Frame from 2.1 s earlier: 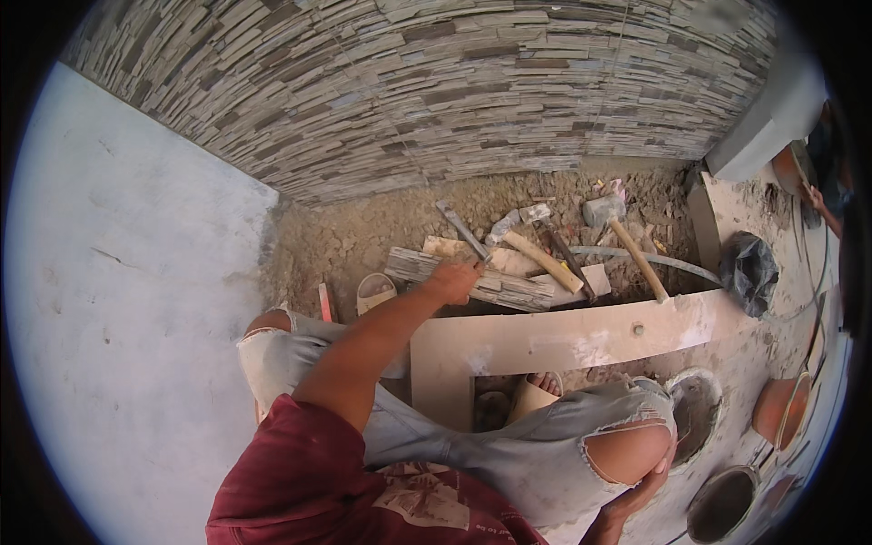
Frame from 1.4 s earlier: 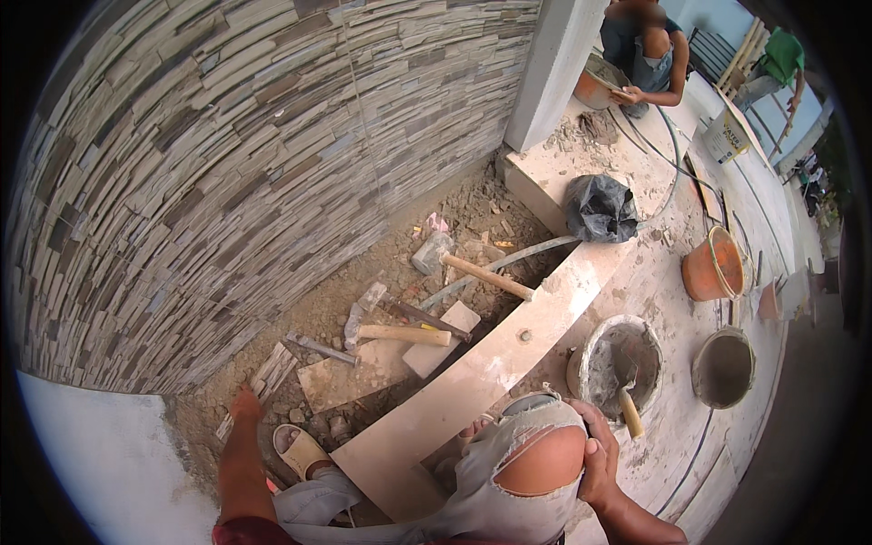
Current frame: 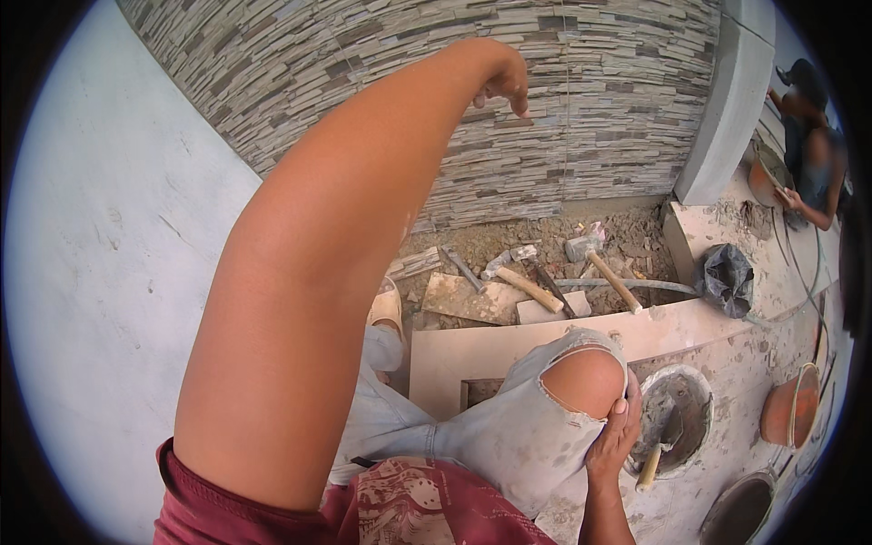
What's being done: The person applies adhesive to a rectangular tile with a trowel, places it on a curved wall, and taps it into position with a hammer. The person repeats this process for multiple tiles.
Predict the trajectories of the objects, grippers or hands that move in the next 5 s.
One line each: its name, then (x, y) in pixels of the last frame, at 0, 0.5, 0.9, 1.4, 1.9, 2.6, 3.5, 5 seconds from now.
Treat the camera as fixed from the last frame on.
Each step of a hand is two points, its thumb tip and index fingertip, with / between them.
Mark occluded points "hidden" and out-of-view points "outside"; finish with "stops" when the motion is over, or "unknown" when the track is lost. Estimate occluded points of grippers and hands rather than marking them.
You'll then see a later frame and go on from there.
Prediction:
left hand: (526, 120)/(501, 92) (436, 62)/(428, 27) (433, 129)/(439, 87) (524, 203)/(533, 172) (561, 236)/(572, 223) (566, 220)/(586, 204) (535, 194)/(551, 168) (473, 289)/(461, 301)
right hand: (626, 398)/(626, 370) (610, 408)/(622, 382) (556, 425)/(560, 417) (627, 411)/(646, 408) (612, 396)/(617, 393) (640, 439)/(638, 443) (571, 295)/(580, 289) (565, 290)/(569, 285)

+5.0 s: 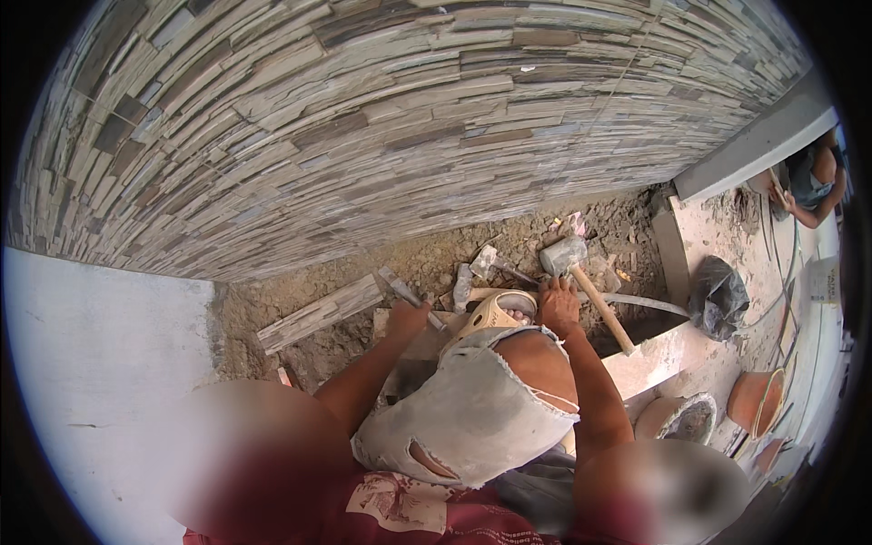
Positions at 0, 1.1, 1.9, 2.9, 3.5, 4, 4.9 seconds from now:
steel chisel: (410, 298) (481, 270) (624, 221) (626, 218) (623, 208) stops
ball-peen hammer with wooden handle: (488, 292) (569, 313) (621, 322) (632, 273) (599, 304) (610, 287) (629, 259)
left hand: (425, 305)/(413, 319) (476, 288)/(477, 285) (638, 210)/(634, 226) (641, 206)/(639, 223) (640, 199)/(638, 216) stops
right hand: (540, 302)/(543, 292) (558, 357)/(561, 338) (618, 325)/(635, 323) (630, 284)/(646, 278) (613, 306)/(630, 291) (622, 287)/(642, 275) (627, 273)/(646, 268)

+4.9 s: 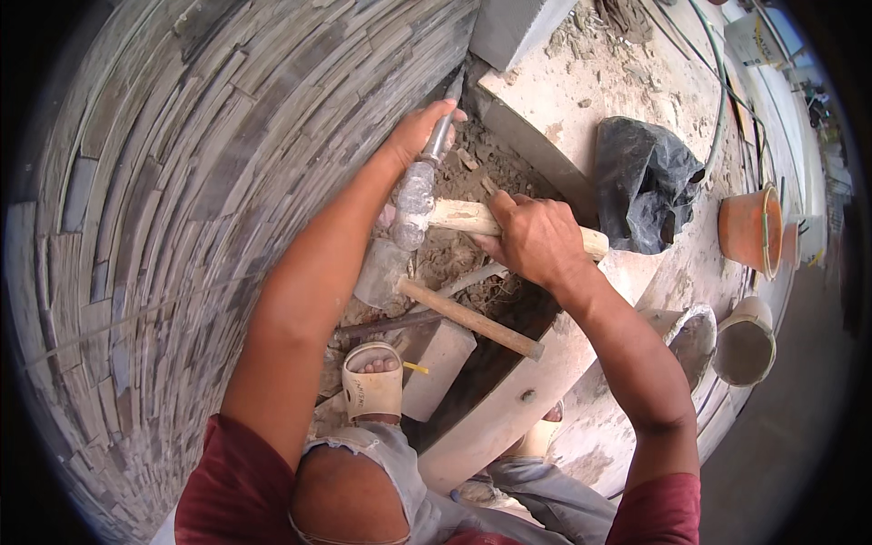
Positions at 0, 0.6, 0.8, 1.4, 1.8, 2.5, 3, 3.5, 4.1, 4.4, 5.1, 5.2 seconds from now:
steel chisel: (443, 123) (441, 137) (445, 118) (441, 121) (442, 153) (446, 149) (459, 144) (457, 140) (457, 145) (464, 144) (460, 132) (462, 131)
ball-peen hammer with wooden handle: (474, 218) (484, 274) (458, 307) (441, 327) (469, 282) (473, 336) (542, 244) (540, 230) (508, 301) (536, 297) (527, 240) (525, 281)
left hand: (453, 97)/(465, 117) (451, 115)/(456, 133) (453, 86)/(460, 106) (451, 96)/(457, 116) (449, 131)/(452, 148) (455, 131)/(456, 147) (466, 137)/(465, 150) (463, 129)/(464, 145) (469, 140)/(467, 152) (473, 145)/(467, 153) (471, 129)/(467, 144) (472, 126)/(470, 142)
right hand: (476, 255)/(503, 226) (488, 298)/(513, 269) (468, 329)/(499, 286) (458, 332)/(484, 285) (477, 301)/(501, 267) (492, 340)/(509, 296) (561, 229)/(566, 213) (559, 218)/(565, 213) (530, 276)/(536, 264) (549, 264)/(561, 256) (543, 220)/(552, 216) (536, 236)/(545, 231)

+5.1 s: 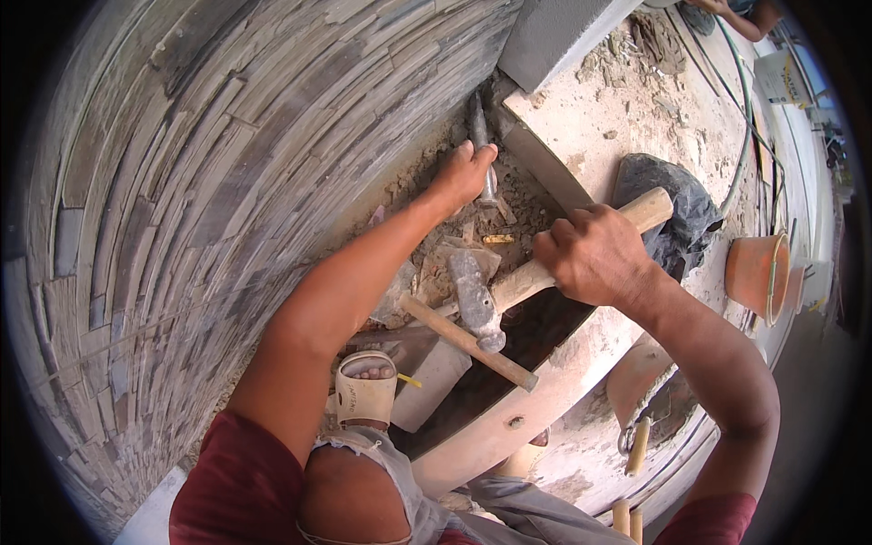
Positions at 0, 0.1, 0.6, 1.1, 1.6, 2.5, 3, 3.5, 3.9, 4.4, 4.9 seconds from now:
steel chisel: (482, 150) (484, 149) (476, 138) (484, 134) (481, 143) (473, 149) (449, 194) (482, 167) (483, 163) (485, 154) (471, 175)
ball-peen hammer with wooden handle: (537, 275) (529, 317) (512, 282) (519, 235) (543, 259) (502, 327) (501, 374) (607, 339) (565, 314) (608, 329) (595, 334)
left hand: (494, 148)/(487, 162) (495, 146)/(491, 160) (488, 129)/(486, 146) (495, 126)/(494, 143) (490, 137)/(489, 156) (482, 147)/(476, 170) (467, 185)/(457, 203) (494, 142)/(501, 181) (488, 136)/(497, 172) (490, 130)/(498, 150) (487, 147)/(497, 183)
right hand: (556, 258)/(565, 254) (547, 273)/(557, 269) (536, 255)/(542, 248) (537, 244)/(543, 234) (561, 264)/(566, 258) (528, 335)/(534, 319) (522, 391)/(538, 371) (544, 339)/(543, 345) (516, 313)/(519, 319) (527, 288)/(525, 298) (530, 314)/(530, 321)

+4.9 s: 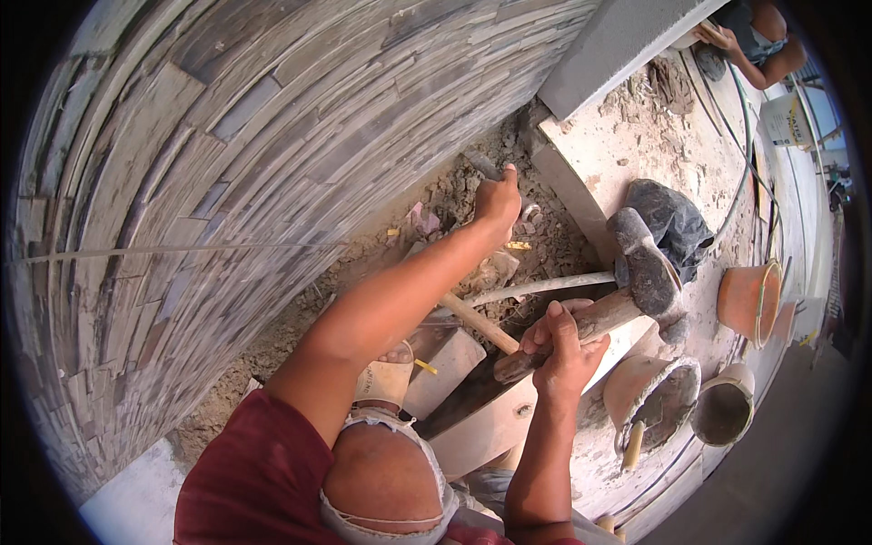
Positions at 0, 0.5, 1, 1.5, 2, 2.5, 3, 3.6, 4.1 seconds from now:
steel chisel: (500, 184) (505, 177) (498, 179) (496, 181) (485, 203) (428, 242) (421, 237) (413, 250) (412, 247)
ball-peen hammer with wooden handle: (604, 316) (560, 277) (542, 271) (553, 277) (573, 295) (552, 387) (482, 344) (464, 343) (473, 338)
left hand: (516, 161)/(521, 193) (508, 156)/(516, 181) (506, 158)/(517, 191) (503, 161)/(511, 195) (500, 184)/(503, 219) (439, 220)/(448, 248) (434, 212)/(441, 226) (423, 240)/(432, 260) (425, 229)/(432, 244)
right hand: (550, 296)/(549, 304) (531, 274)/(530, 283) (519, 279)/(518, 291) (521, 286)/(519, 295) (534, 302)/(531, 307) (496, 369)/(497, 372) (447, 343)/(454, 353) (437, 352)/(443, 367) (443, 346)/(447, 350)

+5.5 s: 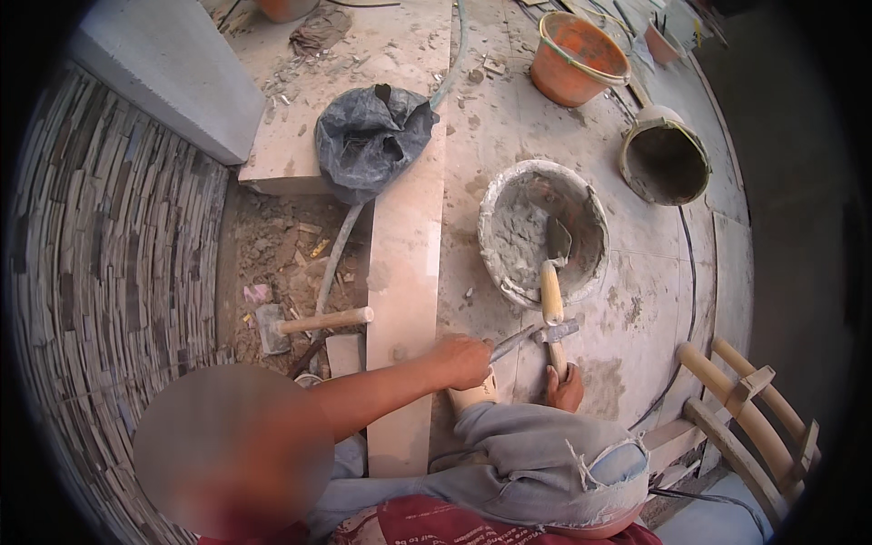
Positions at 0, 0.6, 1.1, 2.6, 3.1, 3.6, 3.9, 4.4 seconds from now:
stone-patterned tile with terracotta back: hidden hidden hidden (237, 509) (220, 501) (272, 381) (274, 363) (308, 330)
left hand: (488, 371)/(479, 354) (475, 354)/(480, 345) (203, 477)/(199, 450) (240, 537)/(243, 493) (157, 461)/(209, 440) (245, 324)/(301, 289) (260, 292)/(312, 265) (281, 283)/(328, 262)
right hand: (551, 369)/(566, 366) (611, 398)/(623, 387) (599, 424)/(596, 389) unknown

